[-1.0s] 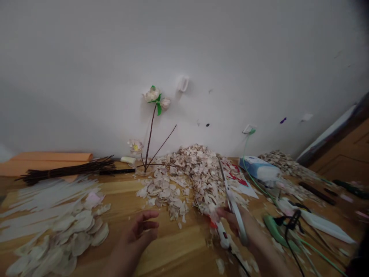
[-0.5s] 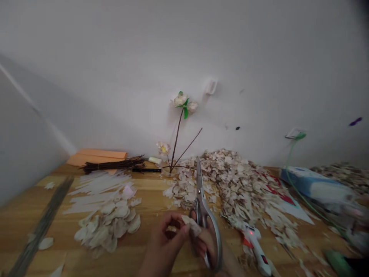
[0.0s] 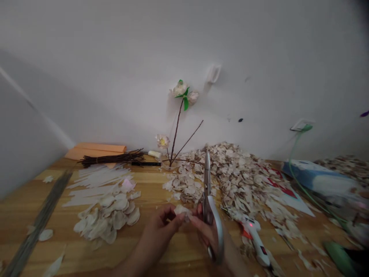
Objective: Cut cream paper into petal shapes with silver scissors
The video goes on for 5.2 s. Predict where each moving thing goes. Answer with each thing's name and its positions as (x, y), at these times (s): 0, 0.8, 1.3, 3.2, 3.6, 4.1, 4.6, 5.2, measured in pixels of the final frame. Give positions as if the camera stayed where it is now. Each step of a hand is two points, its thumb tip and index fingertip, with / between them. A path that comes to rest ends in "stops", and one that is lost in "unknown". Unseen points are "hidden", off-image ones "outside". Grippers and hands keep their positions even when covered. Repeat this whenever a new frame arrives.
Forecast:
silver scissors: (208, 197) (207, 202) (209, 201) (202, 203) (201, 204) (199, 203) (204, 206) (204, 205)
small cream paper piece: (183, 212) (182, 215) (180, 214) (178, 216) (176, 217) (178, 218) (178, 213) (180, 213)
left hand: (187, 213)/(181, 221) (181, 210)/(174, 208) (180, 218)/(175, 204) (176, 213)/(173, 202) (177, 219)/(176, 202) (176, 224)/(177, 207) (185, 218)/(181, 214) (183, 215)/(179, 208)
right hand: (190, 215)/(196, 213) (185, 216)/(196, 216) (187, 214)/(199, 214) (184, 216)/(195, 212) stops

